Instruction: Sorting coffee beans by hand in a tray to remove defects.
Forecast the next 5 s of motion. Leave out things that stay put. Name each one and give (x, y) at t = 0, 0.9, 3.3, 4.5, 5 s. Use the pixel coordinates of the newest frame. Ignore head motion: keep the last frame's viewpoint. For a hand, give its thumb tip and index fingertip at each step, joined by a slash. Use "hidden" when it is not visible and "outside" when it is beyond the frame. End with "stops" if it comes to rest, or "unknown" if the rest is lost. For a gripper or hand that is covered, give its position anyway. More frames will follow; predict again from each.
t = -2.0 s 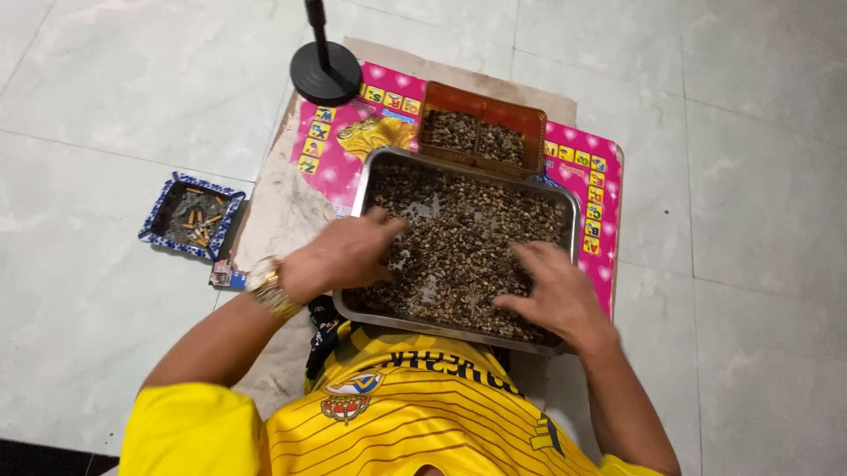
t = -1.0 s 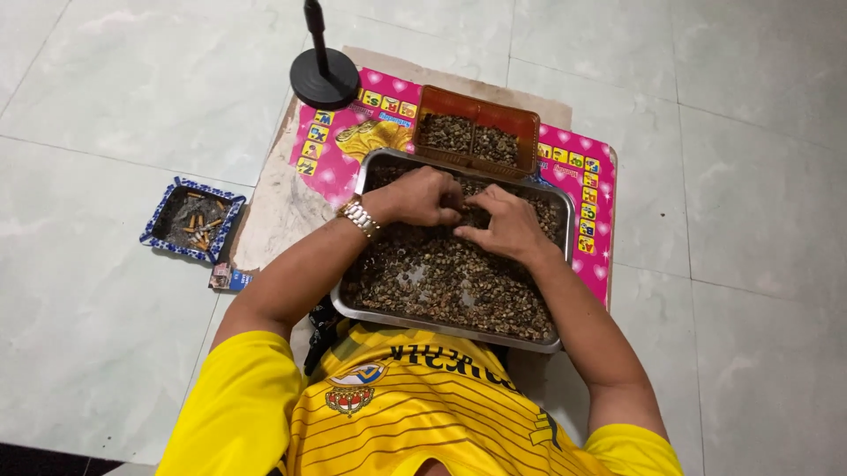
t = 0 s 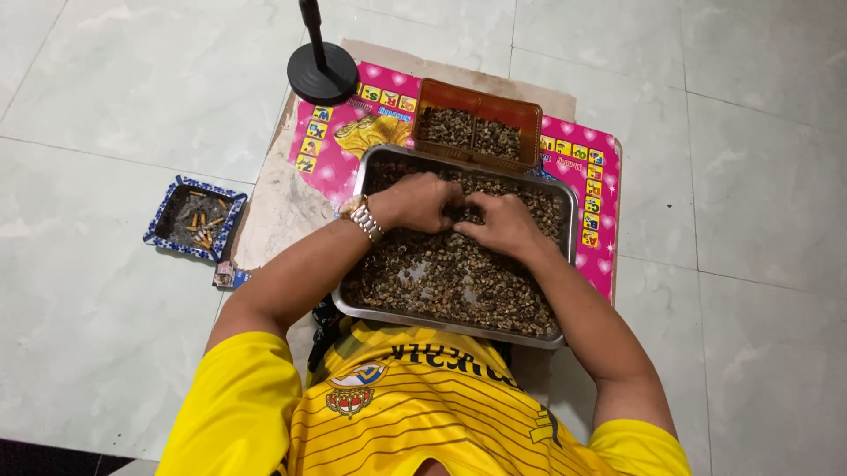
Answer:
left hand: (451, 221)/(455, 205) (448, 222)/(452, 212) outside (452, 191)/(454, 204) (443, 232)/(441, 224)
right hand: (465, 225)/(468, 208) (469, 218)/(469, 210) (461, 221)/(467, 226) (476, 213)/(476, 221) (458, 233)/(459, 220)

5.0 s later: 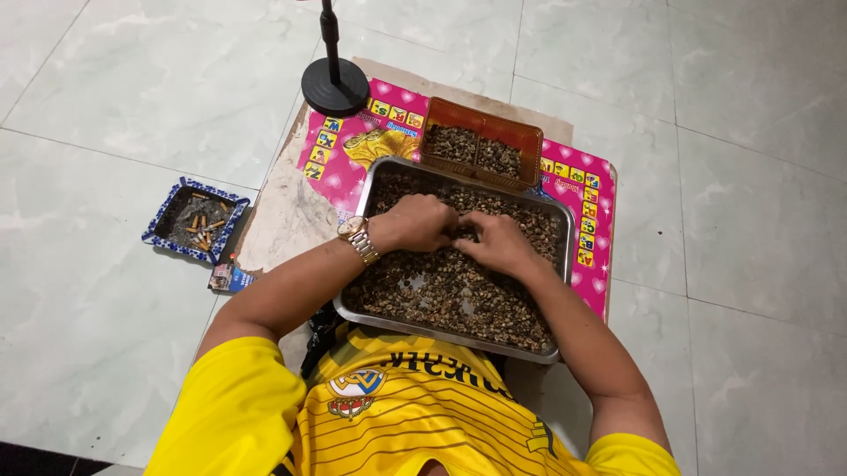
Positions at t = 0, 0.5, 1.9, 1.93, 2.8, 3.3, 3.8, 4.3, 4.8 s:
left hand: (446, 240)/(444, 232) (450, 221)/(449, 225) (447, 245)/(447, 238) (447, 244)/(446, 240) (457, 222)/(445, 232) (444, 233)/(443, 233) (461, 173)/(461, 175) (470, 175)/(472, 174) (452, 230)/(444, 221)
right hand: (462, 241)/(463, 229) (467, 229)/(464, 229) (471, 232)/(465, 229) (466, 234)/(461, 231) (460, 248)/(459, 243) (464, 233)/(468, 235) (465, 235)/(465, 234) (477, 217)/(478, 213) (485, 158)/(486, 148)

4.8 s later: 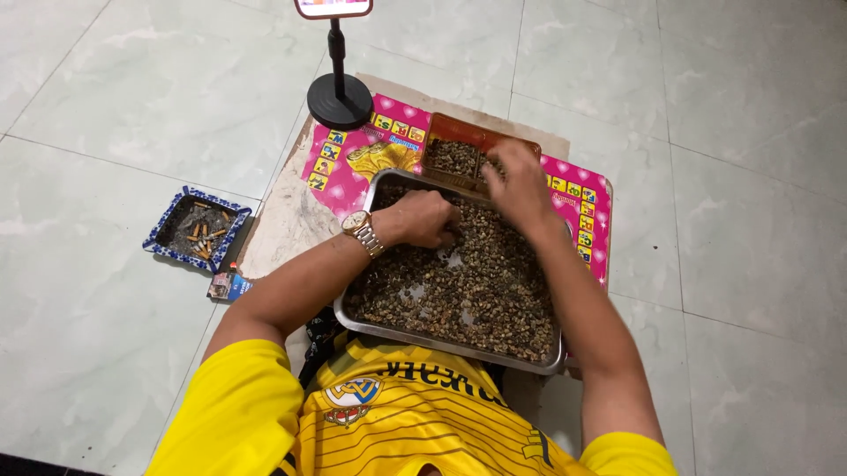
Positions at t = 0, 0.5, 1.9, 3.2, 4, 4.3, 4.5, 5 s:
left hand: (451, 239)/(443, 230) (446, 304)/(447, 280) (456, 220)/(448, 221) (459, 225)/(458, 225) (464, 215)/(464, 225) (462, 222)/(460, 226) (455, 239)/(451, 234) (455, 228)/(442, 237)
right hand: (484, 168)/(485, 159) (465, 295)/(468, 263) (480, 233)/(477, 223) (474, 239)/(473, 230) (485, 228)/(478, 226) (476, 236)/(472, 227) (468, 249)/(470, 234) (471, 242)/(470, 244)

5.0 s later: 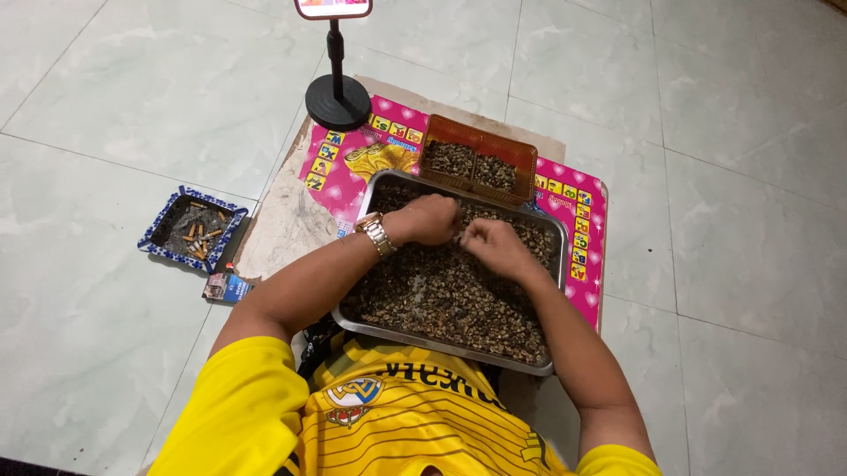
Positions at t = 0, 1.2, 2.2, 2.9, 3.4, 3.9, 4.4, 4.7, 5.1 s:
left hand: (454, 228)/(441, 237) (445, 246)/(440, 247) (455, 230)/(454, 226) (450, 263)/(447, 255) (457, 229)/(448, 236) (458, 228)/(457, 228) (441, 260)/(434, 258) (438, 265)/(430, 262) (459, 225)/(445, 238)
right hand: (470, 242)/(469, 244) (470, 250)/(468, 250) (455, 266)/(459, 263) (465, 233)/(476, 246) (463, 244)/(472, 255) (456, 267)/(458, 264) (468, 239)/(470, 247) (466, 239)/(465, 245) (448, 279)/(447, 264)

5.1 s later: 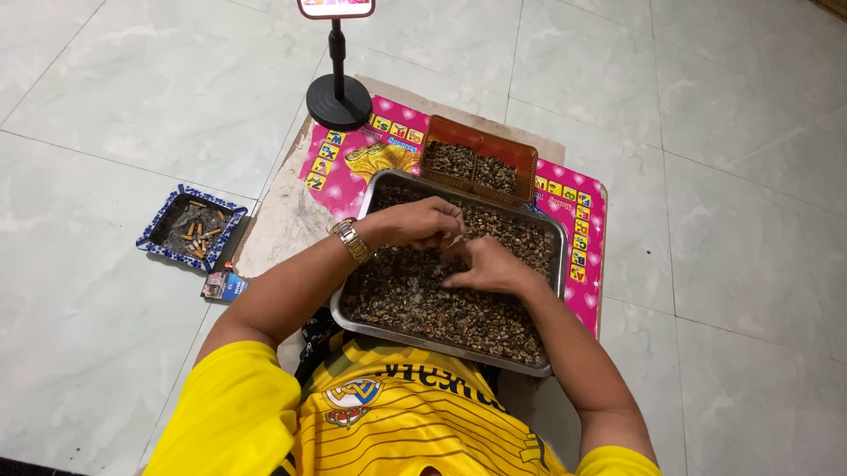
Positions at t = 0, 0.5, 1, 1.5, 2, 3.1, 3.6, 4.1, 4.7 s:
left hand: (460, 225)/(446, 238) (426, 270)/(425, 259) (421, 272)/(412, 273) (443, 231)/(442, 226) (455, 180)/(453, 182) (443, 242)/(437, 233) (411, 312)/(435, 280) (441, 226)/(436, 229) (454, 223)/(450, 223)
right hand: (449, 280)/(447, 264) (452, 258)/(456, 264) (456, 250)/(456, 256) (445, 280)/(439, 275) (442, 271)/(451, 275) (495, 192)/(486, 180) (468, 329)/(471, 284) (473, 233)/(470, 227) (482, 218)/(473, 212)

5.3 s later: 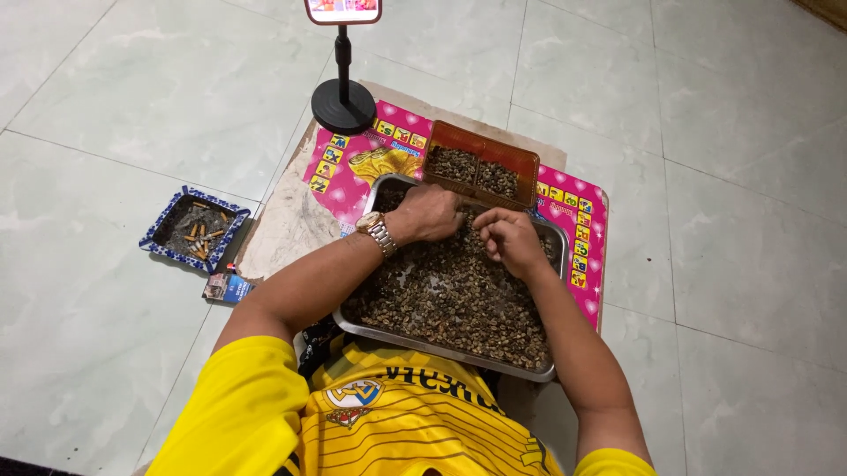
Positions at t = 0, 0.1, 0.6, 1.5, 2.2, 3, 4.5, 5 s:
left hand: (458, 218)/(446, 219) (458, 222)/(446, 221) (452, 230)/(443, 227) (459, 228)/(455, 228) (460, 219)/(461, 223) (452, 234)/(446, 238) (459, 232)/(451, 231) (456, 238)/(453, 236)
right hand: (490, 228)/(476, 225) (491, 224)/(479, 226) (471, 246)/(472, 239) (480, 232)/(476, 232) (474, 235)/(470, 239) (471, 248)/(469, 240) (473, 232)/(476, 239) (479, 227)/(477, 234)

